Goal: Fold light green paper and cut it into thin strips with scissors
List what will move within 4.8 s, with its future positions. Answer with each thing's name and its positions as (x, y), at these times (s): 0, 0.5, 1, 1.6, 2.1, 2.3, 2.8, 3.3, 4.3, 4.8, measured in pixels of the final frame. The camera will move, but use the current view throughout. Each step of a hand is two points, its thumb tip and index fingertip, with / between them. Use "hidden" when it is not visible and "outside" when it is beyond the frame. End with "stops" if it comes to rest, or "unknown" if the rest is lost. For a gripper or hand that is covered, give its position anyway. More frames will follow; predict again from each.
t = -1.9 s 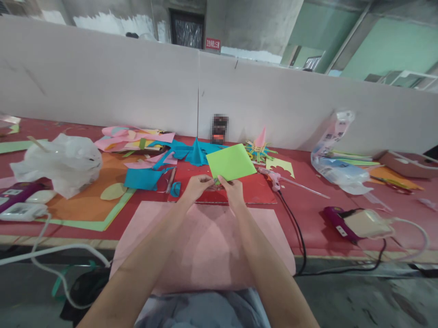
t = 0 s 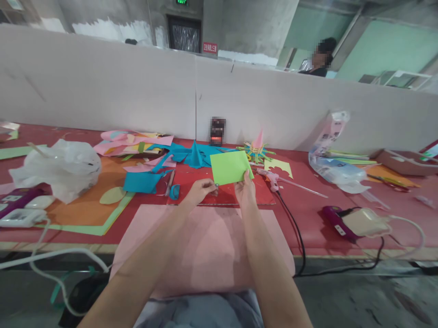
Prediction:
light green paper sheet: (231, 168) (231, 168) (231, 168) (232, 168) (232, 168) (230, 165) (231, 166) (231, 167) (223, 176) (223, 178)
left hand: (219, 186)/(216, 190) (219, 187)/(216, 191) (219, 186)/(216, 191) (219, 187)/(216, 191) (218, 187)/(215, 190) (217, 186)/(214, 190) (218, 186)/(214, 190) (217, 186)/(214, 190) (203, 190)/(200, 192) (203, 192)/(200, 194)
right hand: (247, 170)/(243, 168) (252, 170)/(247, 167) (255, 170)/(247, 167) (257, 171)/(249, 167) (257, 171)/(249, 168) (248, 169)/(244, 166) (220, 178)/(216, 175) (248, 169)/(247, 166) (235, 184)/(233, 175) (238, 187)/(234, 178)

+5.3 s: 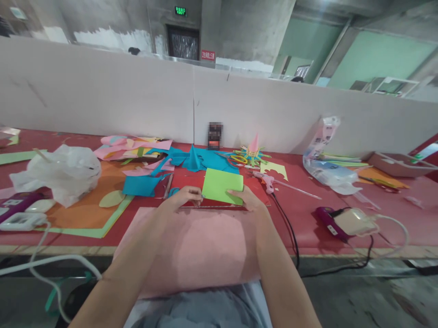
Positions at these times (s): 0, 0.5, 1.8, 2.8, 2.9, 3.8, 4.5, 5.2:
light green paper sheet: (223, 186) (222, 183) (223, 184) (225, 173) stops
left hand: (204, 198)/(201, 200) (204, 197)/(200, 199) (203, 196)/(200, 197) (207, 188)/(205, 194) stops
right hand: (230, 192)/(228, 184) (236, 184)/(233, 178) (238, 179)/(233, 176) (214, 187)/(220, 197) stops

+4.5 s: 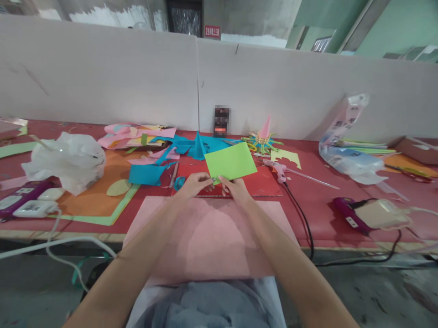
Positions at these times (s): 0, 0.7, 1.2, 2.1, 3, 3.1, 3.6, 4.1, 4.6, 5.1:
light green paper sheet: (231, 161) (230, 161) (230, 161) (231, 160) (232, 160) (230, 160) (230, 159) (230, 164) (231, 172) (232, 173)
right hand: (220, 178)/(226, 188) (220, 178)/(226, 188) (220, 178)/(226, 188) (220, 178)/(225, 187) (237, 166)/(239, 173) (241, 165)/(243, 173) (249, 162)/(249, 172) (251, 165)/(248, 166) (244, 173)/(243, 175) (248, 171)/(243, 168)

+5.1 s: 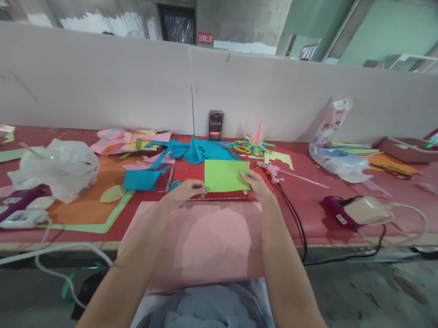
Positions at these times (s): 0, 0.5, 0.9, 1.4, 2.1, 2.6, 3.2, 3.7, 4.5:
light green paper sheet: (227, 176) (225, 169) (229, 168) (226, 172) (230, 181) (229, 181) (219, 163) (214, 168) (212, 169)
left hand: (207, 190)/(203, 195) (215, 186)/(211, 192) (215, 186)/(211, 192) (211, 190)/(207, 194) (212, 194)/(207, 200) (212, 194)/(207, 200) (210, 183)/(206, 188) stops
right hand: (243, 173)/(238, 170) (219, 177)/(216, 172) (239, 167)/(239, 164) (242, 173)/(238, 169) (240, 175)/(237, 169) (246, 169)/(241, 166) (234, 171)/(229, 171) (227, 177)/(224, 166) (225, 183)/(213, 169)

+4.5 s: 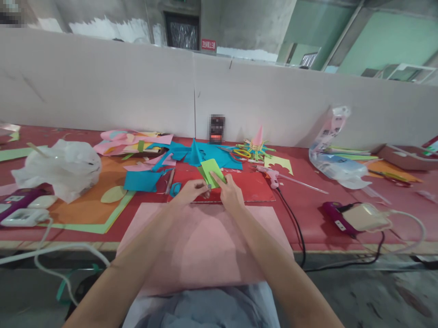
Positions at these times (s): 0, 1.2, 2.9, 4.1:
light green paper sheet: (212, 172) (214, 175) (222, 176) (217, 186)
left hand: (212, 187)/(208, 192) (211, 190)/(209, 194) (210, 184)/(207, 188) (203, 181)/(204, 178)
right hand: (225, 187)/(214, 172) (224, 180)/(218, 182) (218, 183)/(219, 178) (222, 182)/(221, 184)

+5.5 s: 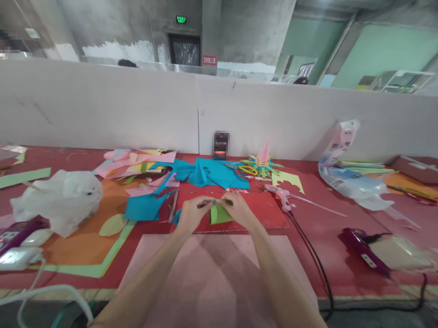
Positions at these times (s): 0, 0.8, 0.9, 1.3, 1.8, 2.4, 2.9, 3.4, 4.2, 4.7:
light green paper sheet: (220, 213) (222, 211) (222, 210) (214, 207) (216, 203) (223, 205) (223, 205) (222, 207) (219, 209) (217, 207)
left hand: (213, 203)/(215, 200) (217, 200)/(217, 198) (216, 199)/(218, 199) (208, 199)/(212, 198) (213, 201)/(213, 200) (217, 204)/(217, 203) (215, 201)/(217, 204) (214, 202)/(218, 212) (214, 203)/(212, 212) (212, 201)/(214, 202)
right hand: (218, 199)/(221, 207) (220, 197)/(224, 204) (221, 197)/(224, 205) (216, 198)/(214, 200) (221, 194)/(217, 194) (229, 194)/(226, 193) (231, 194)/(228, 193) (228, 195)/(225, 193) (224, 200)/(219, 199) (222, 201)/(217, 199)

